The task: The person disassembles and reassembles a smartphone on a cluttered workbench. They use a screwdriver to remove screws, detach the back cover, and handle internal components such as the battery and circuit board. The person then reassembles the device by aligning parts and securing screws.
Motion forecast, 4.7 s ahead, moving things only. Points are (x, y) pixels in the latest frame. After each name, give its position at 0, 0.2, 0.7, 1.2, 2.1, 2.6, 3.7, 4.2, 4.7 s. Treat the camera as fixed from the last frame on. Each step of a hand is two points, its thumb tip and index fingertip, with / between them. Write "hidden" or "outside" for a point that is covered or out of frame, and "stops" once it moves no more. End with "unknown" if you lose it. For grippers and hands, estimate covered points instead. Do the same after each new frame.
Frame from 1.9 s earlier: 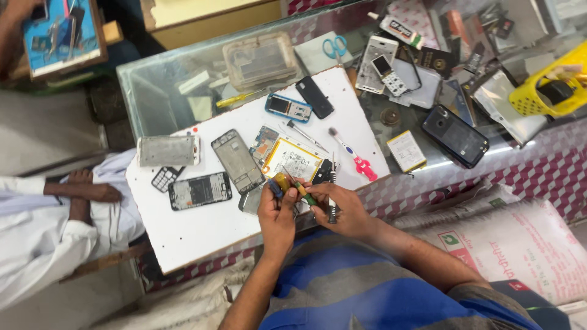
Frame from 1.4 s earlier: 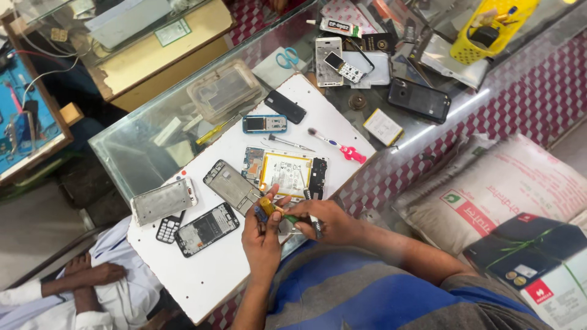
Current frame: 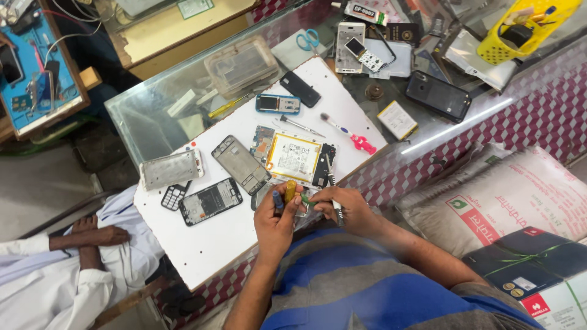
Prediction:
yellow and blue screwdriver pair: (284, 196) (266, 193) (289, 198) (302, 202) (282, 199) (281, 199) (192, 116) (213, 100) (208, 109)
green screwdriver: (306, 200) (294, 195) (308, 199) (297, 191) (307, 190) (304, 193) (217, 115) (237, 103) hidden
black and white precision screwdriver: (337, 207) (341, 204) (334, 198) (340, 190) (343, 189) (337, 197) (351, 163) stops
left hand: (298, 195)/(297, 188) (281, 193)/(281, 185) (301, 200)/(297, 188) (311, 210)/(309, 193) (294, 201)/(293, 184) (293, 199)/(290, 185) (206, 114)/(198, 112) (222, 102)/(223, 104) (218, 107)/(220, 107)
right hand: (317, 209)/(313, 200) (319, 203)/(316, 196) (314, 207)/(310, 189) (320, 198)/(319, 185) (320, 193)/(321, 182) (314, 202)/(312, 192) (340, 155)/(336, 152) stops

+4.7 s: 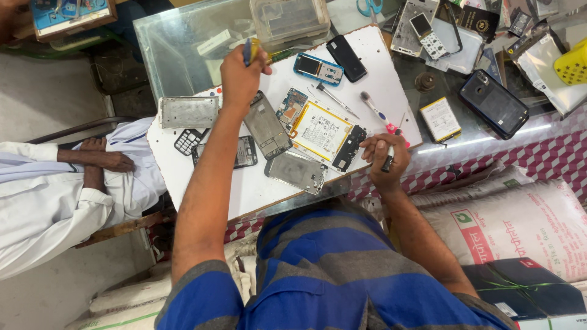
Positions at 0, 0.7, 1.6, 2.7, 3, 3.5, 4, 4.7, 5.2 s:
yellow and blue screwdriver pair: (250, 51) (252, 163) (283, 151) (291, 151) (284, 155) (278, 148) (273, 138) (265, 130) (263, 169)
black and white precision screwdriver: (391, 153) (366, 170) (365, 171) (377, 126) (378, 126) (381, 125) (378, 133) (388, 131) (415, 153)
opened white tablet with yellow-edged battery: (321, 131) (321, 131) (321, 131) (318, 128) (318, 128) (320, 121) (319, 120) (320, 115) (320, 115)
long grey phone frame with dark rim: (267, 126) (267, 126) (267, 126) (256, 118) (259, 118) (256, 115) (256, 107) (248, 96) (252, 96)
left hand: (262, 53)/(264, 53) (273, 172)/(275, 167) (303, 168)/(294, 165) (301, 193)/(283, 141) (297, 195)/(280, 146) (287, 160)/(272, 140) (274, 151)/(265, 129) (272, 143)/(258, 124) (280, 193)/(259, 177)
right hand: (382, 141)/(377, 140) (351, 163)/(342, 160) (341, 167)/(343, 154) (338, 176)/(358, 126) (339, 173)/(359, 126) (340, 168)/(363, 124) (331, 170)/(358, 129) (333, 175)/(369, 125) (424, 150)/(395, 135)

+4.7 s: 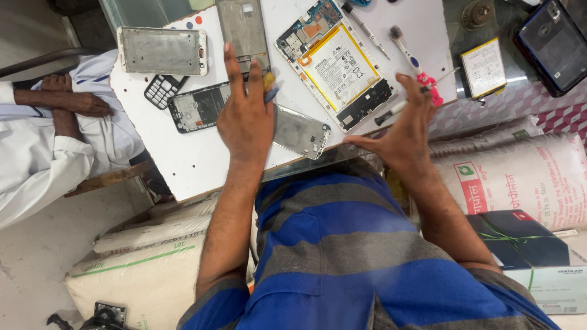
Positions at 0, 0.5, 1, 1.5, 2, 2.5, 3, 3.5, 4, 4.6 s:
yellow and blue screwdriver pair: (270, 87) (267, 141) (268, 140) (264, 131) (259, 138) stops
black and white precision screwdriver: (426, 89) (459, 126) (485, 100) (439, 110) (473, 93) (471, 83) (455, 89) (389, 104) (379, 110) (379, 113)
opened white tablet with yellow-edged battery: (337, 66) (337, 66) (337, 66) (337, 66) (337, 66) (337, 66) (337, 66) (339, 64) (348, 60) (351, 61)
left hand: (273, 92)/(255, 68) (283, 157)/(256, 136) (277, 155)/(252, 137) (276, 151)/(251, 128) (276, 156)/(242, 122) (274, 159)/(245, 124) (279, 163)/(248, 125) (279, 141)/(259, 123) (325, 45)/(303, 5) (330, 13)/outside
right hand: (346, 139)/(402, 79) (475, 126)/(436, 97) (481, 108)/(465, 76) (426, 99)/(425, 83) (456, 88)/(464, 72) (451, 83)/(521, 65) (439, 93)/(511, 75) (355, 131)/(417, 62) (349, 129)/(409, 64) (351, 129)/(412, 67)

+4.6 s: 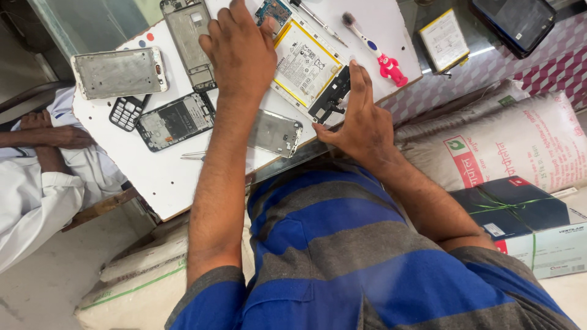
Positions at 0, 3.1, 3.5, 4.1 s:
opened white tablet with yellow-edged battery: (302, 63) (321, 90) (328, 97) (325, 86)
right hand: (316, 129)/(359, 60) (357, 146)/(326, 105) (393, 142)/(352, 146) (384, 141)/(309, 125)

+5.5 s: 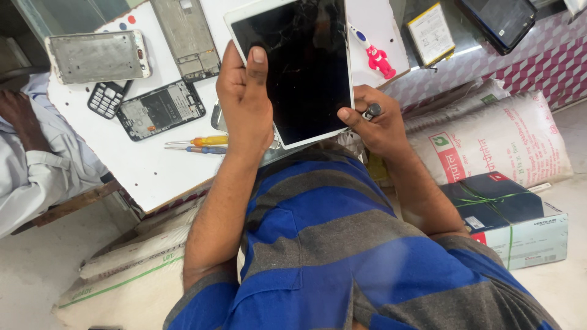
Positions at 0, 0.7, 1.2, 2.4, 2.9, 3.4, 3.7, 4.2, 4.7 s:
black and white precision screwdriver: (371, 112) (408, 74) (412, 65) hidden (330, 119) (330, 121) (330, 116) (394, 71) (403, 48)
opened white tablet with yellow-edged battery: (298, 66) (330, 95) (334, 91) (305, 79) (297, 67) (288, 71) (291, 64) (294, 69) (294, 69)
left hand: (259, 55)/(272, 46) (300, 87)/(302, 75) (310, 82)/(309, 70) (252, 61)/(261, 55) (254, 44)/(259, 36) (249, 45)/(243, 26) (258, 43)/(234, 11) (321, 105)/(319, 58) (324, 112)/(322, 62)
right hand: (341, 112)/(346, 110) (364, 75)/(369, 51) (373, 59)/(371, 50) (350, 98)/(344, 85) (322, 108)/(325, 86) (322, 113)/(324, 88) (323, 111)/(324, 86) (381, 73)/(370, 62) (389, 54)/(382, 40)

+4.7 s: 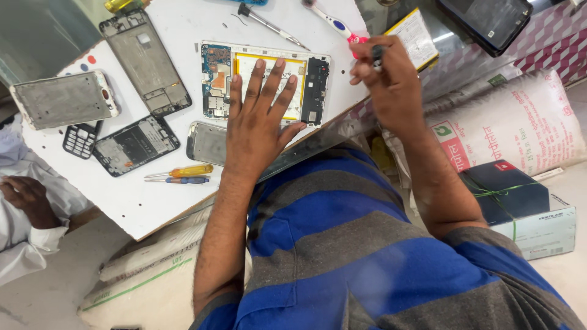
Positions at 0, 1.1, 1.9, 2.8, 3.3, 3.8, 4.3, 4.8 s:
black and white precision screwdriver: (377, 59) (357, 56) (353, 58) (348, 60) (347, 58) (342, 59) (354, 48) (366, 38)
left hand: (304, 129)/(294, 78) (311, 125)/(295, 73) (310, 125)/(293, 74) (307, 124)/(291, 76) (309, 124)/(289, 78) (308, 123)/(290, 76) (309, 122)/(292, 74) (299, 128)/(276, 82)
right hand: (362, 67)/(354, 50) (351, 56)/(374, 41) (338, 59)/(365, 43) (338, 59)/(354, 38) (342, 70)/(360, 46) (346, 57)/(353, 51) (365, 44)/(394, 19) (377, 39)/(403, 21)

